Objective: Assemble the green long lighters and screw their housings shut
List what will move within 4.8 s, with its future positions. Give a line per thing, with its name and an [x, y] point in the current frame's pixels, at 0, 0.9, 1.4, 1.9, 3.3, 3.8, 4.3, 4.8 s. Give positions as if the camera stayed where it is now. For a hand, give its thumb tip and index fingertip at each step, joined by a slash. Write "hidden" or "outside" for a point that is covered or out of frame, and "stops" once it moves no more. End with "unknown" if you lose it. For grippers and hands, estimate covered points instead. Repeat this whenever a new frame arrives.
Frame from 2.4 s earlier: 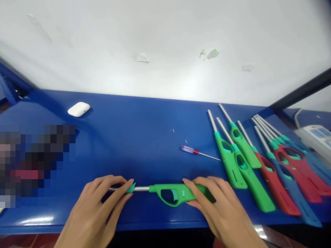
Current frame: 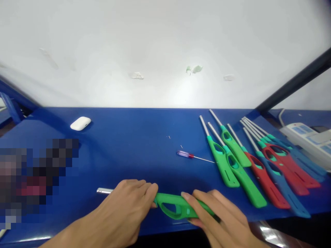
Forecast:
green long lighter: [170, 205] [170, 183] [164, 183] [164, 183] [144, 189] stops
small purple and red screwdriver: [191, 156] [191, 156] [191, 156] [190, 153] [212, 180] [198, 189] [194, 196] [190, 206]
teal lighter collar: hidden [153, 176] [148, 175] hidden [128, 192] stops
tiny silver screw: [182, 146] [182, 146] [182, 146] [182, 146] [189, 180] [184, 183] [182, 184] hidden
right hand: [201, 215]/[186, 202] [186, 191]/[176, 175] [191, 154]/[187, 146] [194, 154]/[191, 154] [190, 178]/[193, 182] [195, 185]/[185, 185] [204, 193]/[185, 186] [205, 198]/[182, 185]

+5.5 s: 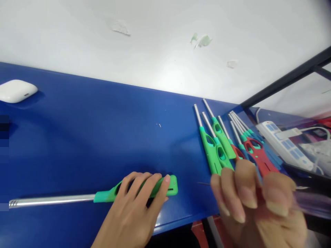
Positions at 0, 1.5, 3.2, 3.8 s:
small purple and red screwdriver: [248, 192] [200, 191] [194, 195] [195, 195]
right hand: [280, 200]/[258, 214] [216, 209]/[208, 192] [206, 197]/[191, 184] [206, 196]/[190, 185]

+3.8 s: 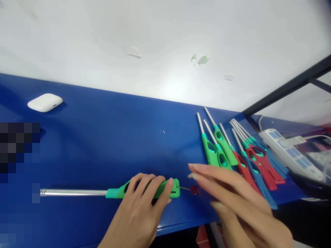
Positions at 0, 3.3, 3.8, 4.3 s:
green long lighter: [130, 189] [98, 165] stops
green long lighter: [220, 138] [222, 138] [229, 146] [182, 159]
small purple and red screwdriver: [194, 190] hidden hidden [245, 214]
right hand: [204, 192]/[190, 180] [229, 155]/[236, 152] [256, 165]/[233, 177] [223, 207]/[205, 191]

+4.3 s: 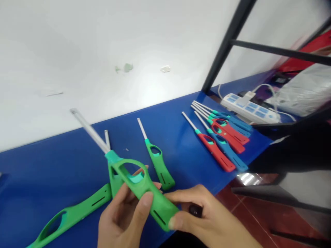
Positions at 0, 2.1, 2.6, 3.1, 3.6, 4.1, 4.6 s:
green long lighter: [137, 179] hidden [147, 209] [146, 206] [144, 211] [143, 214] [137, 210]
small purple and red screwdriver: [195, 210] [162, 145] [161, 142] [161, 182] [162, 215] [164, 217] [148, 235]
right hand: [168, 218]/[162, 203] [127, 149]/[131, 150] [137, 150]/[141, 146] unknown

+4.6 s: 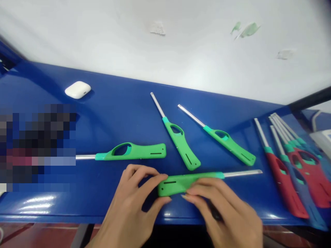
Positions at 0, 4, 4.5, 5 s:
green long lighter: [197, 182] [182, 185] [179, 186] [176, 186]
small purple and red screwdriver: [216, 213] hidden hidden [182, 194]

